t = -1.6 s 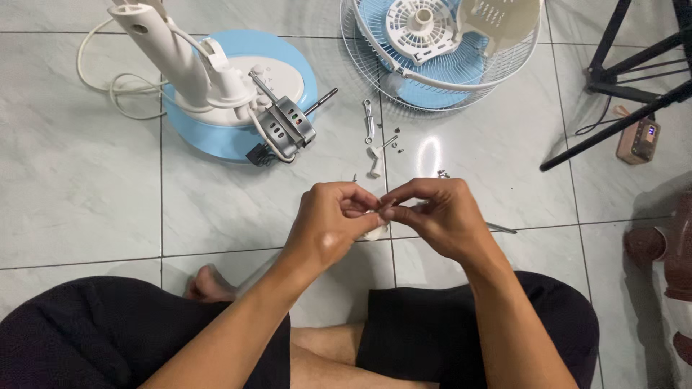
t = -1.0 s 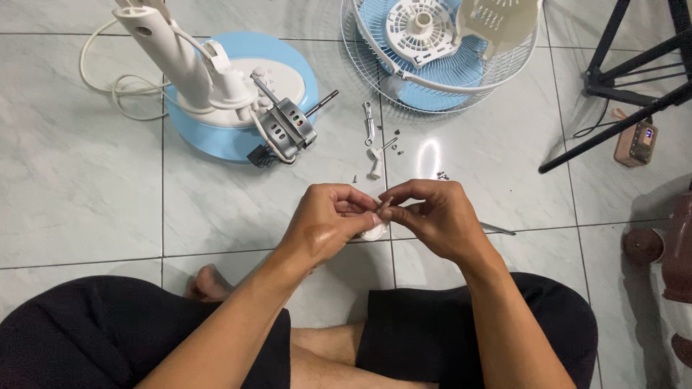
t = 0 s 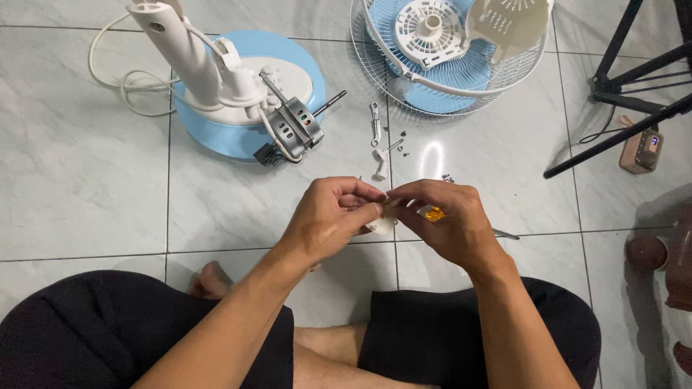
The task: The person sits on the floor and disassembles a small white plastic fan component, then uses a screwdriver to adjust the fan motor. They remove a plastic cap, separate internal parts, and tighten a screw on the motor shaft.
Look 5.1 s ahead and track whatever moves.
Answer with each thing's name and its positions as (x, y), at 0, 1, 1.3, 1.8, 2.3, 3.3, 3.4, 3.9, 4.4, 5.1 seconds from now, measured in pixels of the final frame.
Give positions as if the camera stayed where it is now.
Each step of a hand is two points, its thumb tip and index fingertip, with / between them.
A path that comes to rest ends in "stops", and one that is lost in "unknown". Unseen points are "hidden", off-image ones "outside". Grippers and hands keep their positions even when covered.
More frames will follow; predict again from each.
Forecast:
small white plastic gearbox cover with shaft: (386, 209) (424, 196) (476, 156) (480, 146) (475, 151) (494, 146) (496, 146) (493, 156) (491, 156) (476, 153)
left hand: (379, 208)/(385, 202) (425, 192)/(424, 183) (482, 152)/(477, 146) (482, 144)/(479, 140) (472, 151)/(475, 147) (494, 148)/(486, 128) (495, 149)/(486, 129) (490, 155)/(477, 135) (483, 160)/(491, 153) (479, 163)/(465, 132)
right hand: (395, 213)/(390, 196) (517, 118)/(524, 88) (505, 120)/(498, 103) (496, 127)/(497, 112) (503, 127)/(502, 120) (513, 131)/(510, 132) (513, 123)/(513, 125) (525, 158)/(533, 146) (504, 159)/(511, 148) (491, 153)/(497, 142)

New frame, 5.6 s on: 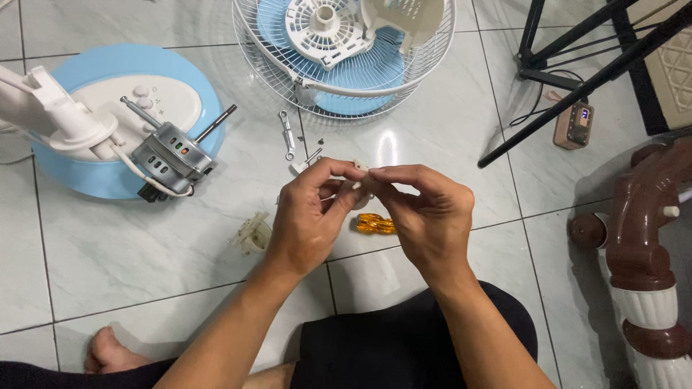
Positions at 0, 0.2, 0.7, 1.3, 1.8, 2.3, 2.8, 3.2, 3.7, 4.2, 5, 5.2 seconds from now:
small white plastic gearbox cover with shaft: (361, 186) (360, 186) (361, 188) (362, 189) (364, 189) (364, 189) (369, 196) (372, 199) (377, 204) stops
left hand: (363, 188)/(364, 176) (361, 189)/(360, 181) (362, 192)/(359, 184) (358, 189)/(348, 179) (359, 188)/(358, 173) (359, 190)/(360, 178) (363, 195)/(360, 187) (362, 199)/(360, 196) (373, 205)/(370, 201) (369, 205)/(366, 203) stops
right hand: (374, 186)/(374, 173) (371, 184)/(372, 173) (371, 186)/(371, 177) (378, 185)/(376, 175) (374, 185)/(376, 176) (371, 185)/(371, 178) (374, 181)/(375, 164) (381, 183)/(375, 159) (391, 195)/(384, 158) (383, 197)/(380, 151) (384, 196)/(386, 145) (385, 196)/(387, 146)

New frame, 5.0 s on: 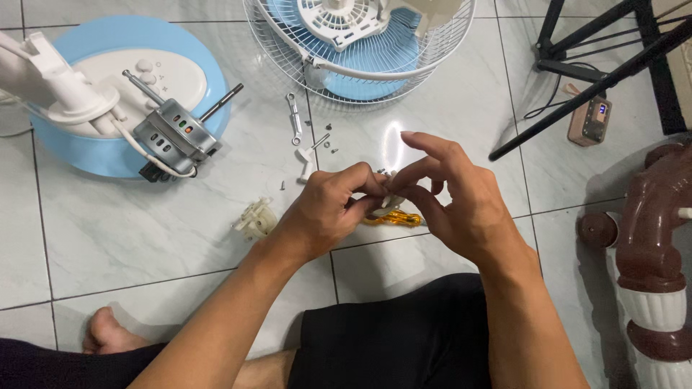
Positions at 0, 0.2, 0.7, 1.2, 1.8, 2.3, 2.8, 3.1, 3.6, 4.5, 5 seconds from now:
small white plastic gearbox cover with shaft: (390, 196) (390, 196) (389, 194) (390, 193) (381, 191) (368, 197) (417, 228) (419, 227) (379, 228) (368, 238) (362, 245)
left hand: (380, 199)/(378, 194) (380, 200)/(378, 195) (379, 199)/(379, 194) (379, 196)/(374, 192) (372, 198)/(374, 188) (362, 203)/(365, 189) (417, 239)/(417, 225) (418, 237)/(415, 226) (385, 232)/(382, 223) (358, 242)/(365, 232) (358, 247)/(362, 239)
right hand: (400, 187)/(408, 133) (401, 188)/(409, 134) (398, 190)/(407, 132) (399, 189)/(407, 131) (393, 188)/(402, 145) (378, 194)/(393, 164) (434, 231)/(455, 212) (453, 243)/(463, 229) (415, 237)/(419, 235) (417, 238)/(421, 229) (373, 258)/(414, 226)

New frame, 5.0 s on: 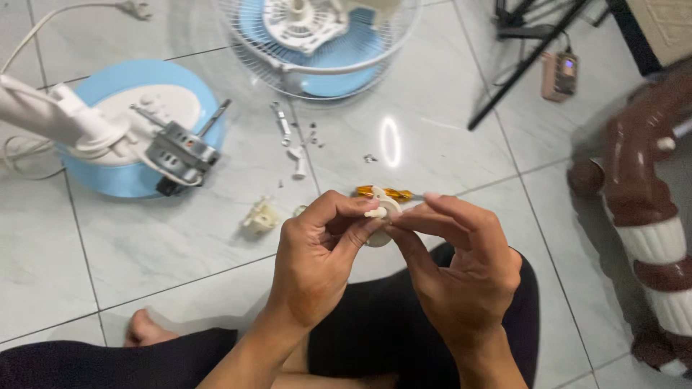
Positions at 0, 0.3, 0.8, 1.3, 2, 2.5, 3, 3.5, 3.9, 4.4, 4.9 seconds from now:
right hand: (391, 228)/(429, 192) (392, 223)/(438, 181) (394, 220)/(443, 187) (392, 221)/(409, 198) (384, 222)/(384, 203) (384, 222)/(382, 200) (380, 223)/(379, 205) (379, 224)/(379, 209) (381, 227)/(380, 210) (377, 221)/(379, 207) (375, 216)/(373, 203)

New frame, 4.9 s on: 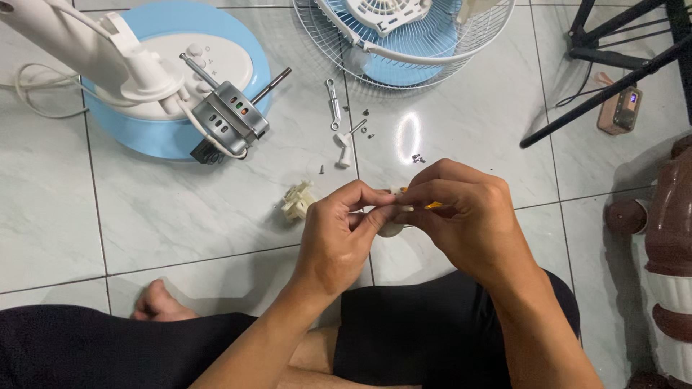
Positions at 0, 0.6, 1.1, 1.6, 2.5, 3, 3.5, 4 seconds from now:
small white plastic gearbox cover with shaft: (394, 214) (394, 212) (389, 215) (375, 208) (291, 166) (278, 160) (286, 153) (314, 158)
left hand: (390, 207)/(395, 203) (390, 202)/(397, 198) (385, 207)/(392, 199) (368, 201)/(375, 193) (286, 159)/(290, 153) (270, 153)/(275, 148) (277, 153)/(269, 131) (308, 163)/(299, 134)
right hand: (400, 209)/(399, 196) (405, 207)/(399, 196) (399, 208)/(396, 198) (398, 208)/(398, 186) (287, 101)/(264, 66) (292, 113)/(282, 102) (293, 119)/(292, 111) (369, 152)/(363, 140)

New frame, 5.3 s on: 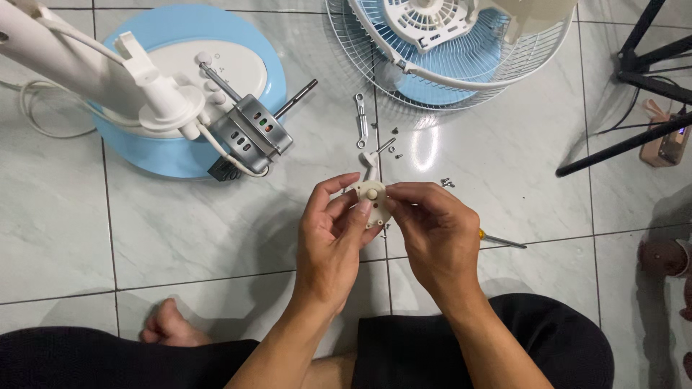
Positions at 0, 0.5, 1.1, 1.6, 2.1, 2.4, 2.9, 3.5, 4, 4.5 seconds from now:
left hand: (366, 199)/(359, 178) (368, 195)/(363, 175) (371, 196)/(366, 174) (380, 202)/(373, 172) (376, 187)/(384, 182) (376, 189)/(383, 182) (376, 187)/(383, 182) (367, 185)/(370, 179) (364, 185)/(366, 179) (367, 190)/(365, 176)
right hand: (390, 201)/(389, 193) (390, 202)/(386, 192) (396, 204)/(397, 190) (396, 198)/(401, 189) (393, 198)/(401, 188) (395, 201)/(401, 187) (388, 198)/(397, 175) (389, 193)/(393, 169) (381, 203)/(377, 187) (384, 198)/(385, 185)

